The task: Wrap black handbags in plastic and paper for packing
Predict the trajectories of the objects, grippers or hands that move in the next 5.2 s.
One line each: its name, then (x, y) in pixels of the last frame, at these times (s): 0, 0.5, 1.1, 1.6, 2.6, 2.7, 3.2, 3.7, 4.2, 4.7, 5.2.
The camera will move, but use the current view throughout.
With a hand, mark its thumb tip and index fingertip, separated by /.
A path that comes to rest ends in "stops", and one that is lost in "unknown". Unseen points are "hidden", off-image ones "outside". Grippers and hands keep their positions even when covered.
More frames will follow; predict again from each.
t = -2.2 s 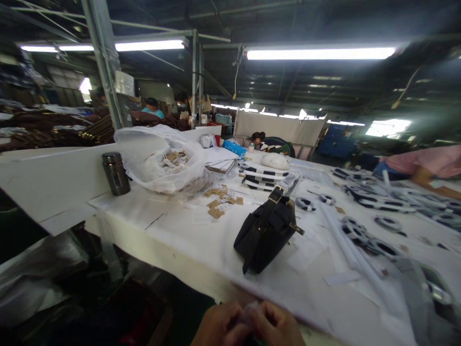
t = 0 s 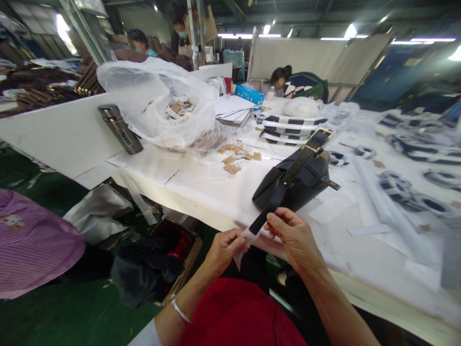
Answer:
translucent white strap sleeve: (243, 245) (245, 257) (244, 251) (253, 245) (267, 214) (267, 211) (279, 190) (272, 203) (273, 207) (272, 205) (276, 192)
left hand: (246, 237)/(248, 245) (253, 247)/(250, 261) (251, 242)/(250, 250) (259, 222)/(258, 232) (273, 190)/(269, 196) (273, 190)/(270, 197) (274, 201)/(278, 199) (270, 217)/(273, 204) (270, 227)/(268, 227) (285, 189)/(278, 200) (286, 189)/(273, 199)
right hand: (268, 214)/(269, 216) (269, 214)/(270, 215) (268, 218)/(270, 220) (270, 217)/(269, 218) (277, 186)/(275, 197) (277, 185)/(275, 197) (279, 189)/(276, 197) (282, 181)/(279, 196) (283, 181)/(280, 198) (283, 182)/(283, 203) (293, 184)/(287, 197)

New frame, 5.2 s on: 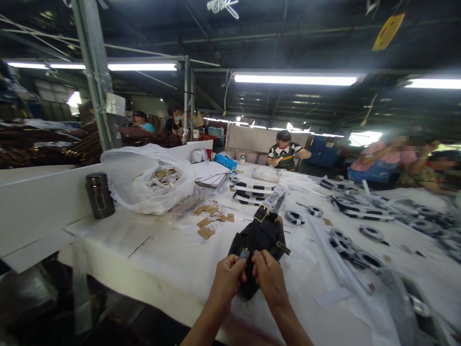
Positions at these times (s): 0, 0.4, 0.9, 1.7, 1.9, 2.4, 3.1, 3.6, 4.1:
translucent white strap sleeve: (243, 259) (243, 259) (243, 267) (245, 257) (247, 259) (242, 258) (238, 286) (240, 293) (242, 272)
small piece of clear tape: hidden hidden hidden outside (336, 301) (244, 256) (246, 259) stops
left hand: (248, 256)/(242, 268) (250, 257)/(243, 269) (253, 257)/(244, 263) (251, 257)/(245, 266) (251, 256)/(245, 266) (246, 258)/(242, 270) (245, 261)/(247, 270) (247, 261)/(250, 274) (245, 261)/(244, 275)
right hand: (255, 250)/(253, 264) (391, 294)/(389, 309) (437, 321)/(439, 338) outside (337, 304)/(343, 320) (245, 254)/(253, 266) (247, 262)/(251, 268) (250, 265)/(251, 269) (249, 264)/(245, 268)

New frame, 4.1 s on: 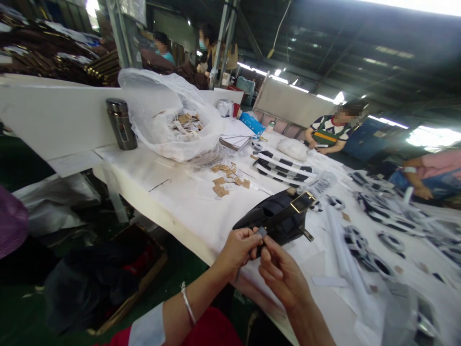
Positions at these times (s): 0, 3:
black handbag with gold buckles: (275, 219) (325, 227)
left hand: (262, 234)/(257, 244) outside/(433, 344)
right hand: (268, 239)/(260, 240) (401, 249)/(389, 249)

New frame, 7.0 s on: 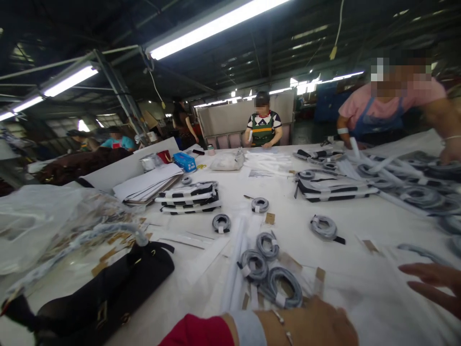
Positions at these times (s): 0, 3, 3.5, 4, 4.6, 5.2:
black handbag with gold buckles: (97, 296) (97, 296) (97, 296) (92, 315) (88, 301) (59, 299)
translucent white strap sleeve: hidden outside outside outside (48, 322) hidden
left hand: outside/(346, 342) outside outside (27, 311)/(30, 276) (11, 292)/(39, 274) outside

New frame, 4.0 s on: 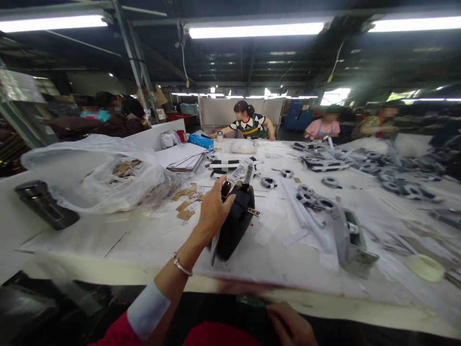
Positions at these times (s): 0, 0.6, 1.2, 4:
black handbag with gold buckles: (235, 217) (227, 211) (222, 202) (228, 227)
translucent white strap sleeve: (215, 246) (199, 227) hidden hidden
left hand: (231, 195)/(226, 176) (213, 186)/(220, 180) (209, 155)/(201, 154) unknown
right hand: (272, 317)/(267, 310) (267, 239)/(266, 229) (273, 236)/(271, 228) (272, 228)/(269, 226)

